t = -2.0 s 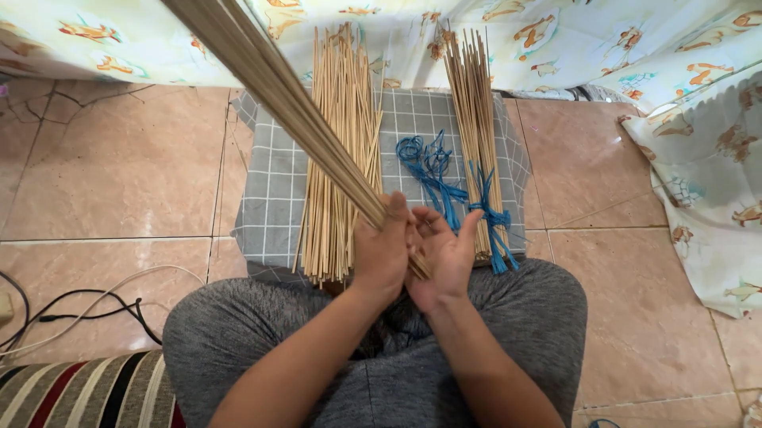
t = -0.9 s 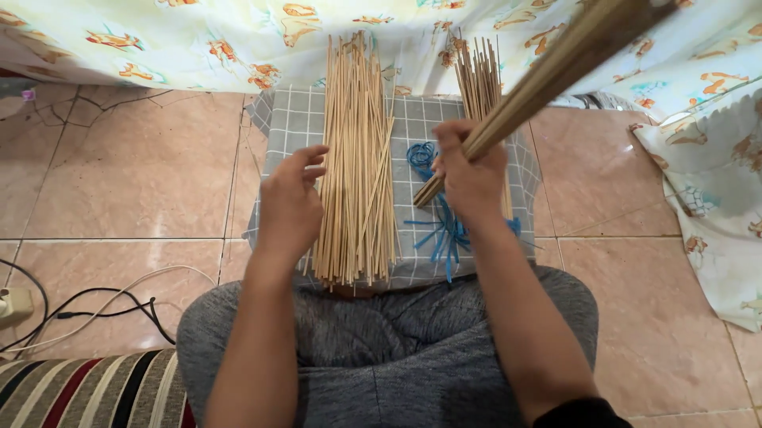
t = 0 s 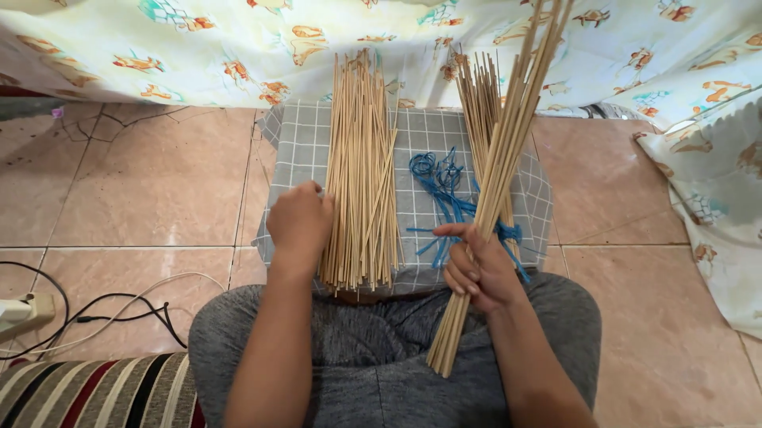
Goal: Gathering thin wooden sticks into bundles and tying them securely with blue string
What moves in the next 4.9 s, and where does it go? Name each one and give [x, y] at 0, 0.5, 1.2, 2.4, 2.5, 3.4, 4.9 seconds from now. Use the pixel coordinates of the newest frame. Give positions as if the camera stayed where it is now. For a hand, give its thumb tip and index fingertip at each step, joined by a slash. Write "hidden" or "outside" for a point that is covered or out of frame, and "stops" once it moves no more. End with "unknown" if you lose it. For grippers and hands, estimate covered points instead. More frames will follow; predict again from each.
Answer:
bundle of thin wooden sticks: [501, 178] [505, 176] [551, 154] [538, 108] [525, 112] [548, 114] [498, 158]
single thin wooden stick: hidden hidden [393, 115] [473, 112] [484, 107] hidden hidden
left hand: [328, 199]/[318, 195] [331, 205]/[326, 205] [375, 192]/[385, 176] [432, 196]/[437, 188] [430, 196]/[438, 187] [457, 242]/[446, 221] [348, 206]/[331, 206]
right hand: [473, 225]/[436, 230] [476, 219]/[440, 225] [498, 198]/[463, 200] [438, 165]/[426, 158] [434, 158]/[427, 165] [444, 147]/[439, 146] [416, 241]/[415, 234]

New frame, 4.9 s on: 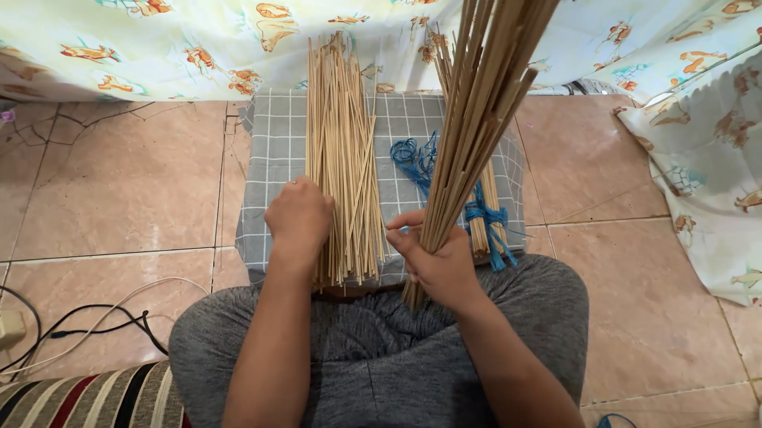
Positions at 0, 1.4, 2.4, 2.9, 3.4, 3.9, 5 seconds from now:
bundle of thin wooden sticks: [470, 143] [467, 147] [511, 136] [503, 141] [495, 143] [473, 158] [410, 156]
small bunch of thin wooden sticks: hidden hidden [323, 154] [315, 156] [306, 137] [396, 123] [281, 124]
left hand: [324, 200]/[306, 201] [314, 202]/[309, 196] [313, 203]/[309, 197] [306, 192]/[309, 195] [295, 195]/[290, 188] [354, 188]/[354, 181] [324, 191]/[329, 181]
right hand: [391, 233]/[391, 226] [400, 227]/[400, 222] [427, 210]/[422, 208] [427, 212]/[419, 209] [421, 215]/[415, 210] [436, 202]/[399, 213] [382, 257]/[381, 258]

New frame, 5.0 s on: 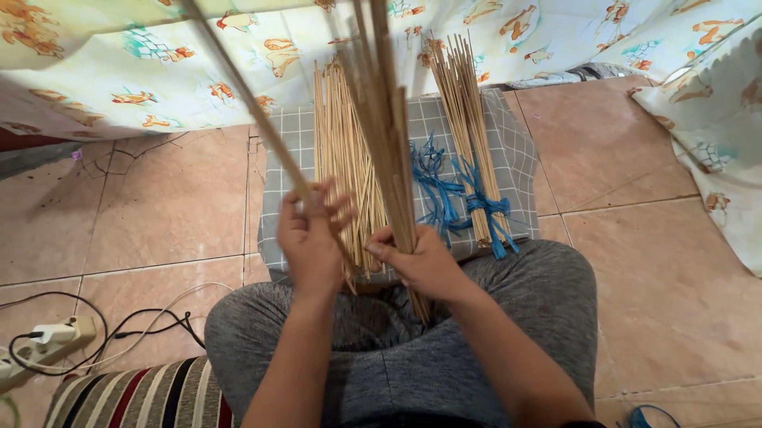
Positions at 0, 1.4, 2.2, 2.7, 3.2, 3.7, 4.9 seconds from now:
bundle of thin wooden sticks: [391, 155] [475, 73] [445, 77] [456, 82] [439, 82] [365, 114] hidden
small bunch of thin wooden sticks: [272, 137] [393, 85] [404, 80] hidden hidden hidden hidden
left hand: [312, 190]/[317, 182] [397, 151]/[410, 158] [418, 183]/[398, 139] [420, 181]/[418, 182] [428, 188]/[410, 155] [377, 228]/[347, 186] [342, 197]/[301, 183]
right hand: [373, 246]/[374, 248] [396, 132]/[403, 111] [384, 127]/[378, 150] [378, 133]/[390, 128] [395, 116]/[409, 96] [363, 157]/[397, 136] [409, 204]/[418, 185]

